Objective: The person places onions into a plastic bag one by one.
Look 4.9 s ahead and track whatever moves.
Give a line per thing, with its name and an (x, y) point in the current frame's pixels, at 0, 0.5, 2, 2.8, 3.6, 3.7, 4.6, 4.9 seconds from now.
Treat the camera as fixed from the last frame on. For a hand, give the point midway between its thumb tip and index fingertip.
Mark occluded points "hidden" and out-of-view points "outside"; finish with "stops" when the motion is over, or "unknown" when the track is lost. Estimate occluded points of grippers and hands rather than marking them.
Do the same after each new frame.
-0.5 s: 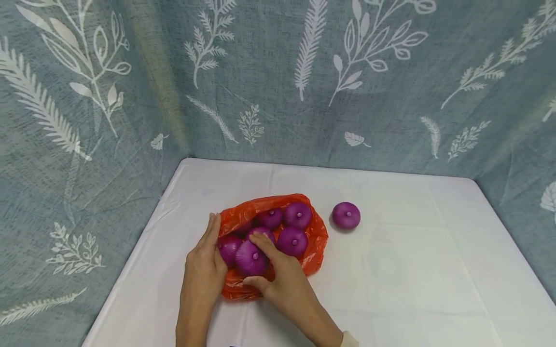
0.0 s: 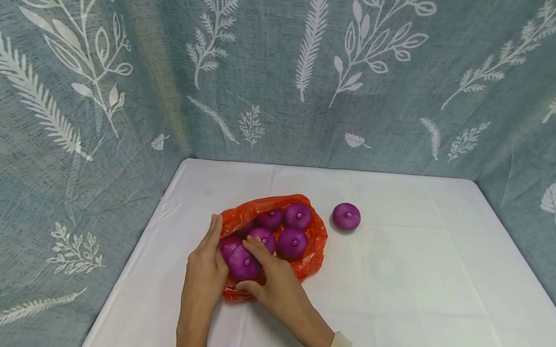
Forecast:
right hand: (231, 259) (229, 263) (248, 245) (320, 210) (335, 218) (335, 218) (333, 210) (334, 210)

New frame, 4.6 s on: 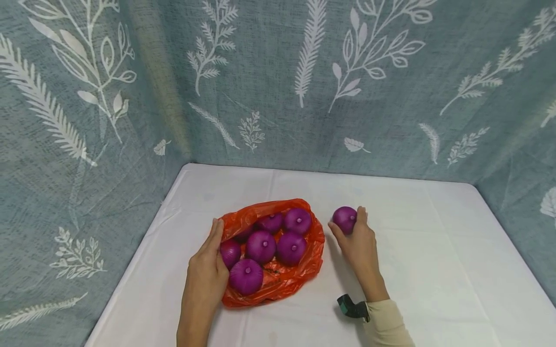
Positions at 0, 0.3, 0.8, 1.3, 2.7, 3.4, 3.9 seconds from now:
purple onion: (345, 220) (345, 220) (346, 218) (345, 215) (307, 228) (281, 257) (276, 271)
right hand: (334, 214) (334, 214) (334, 213) (332, 211) (291, 226) (265, 255) (260, 266)

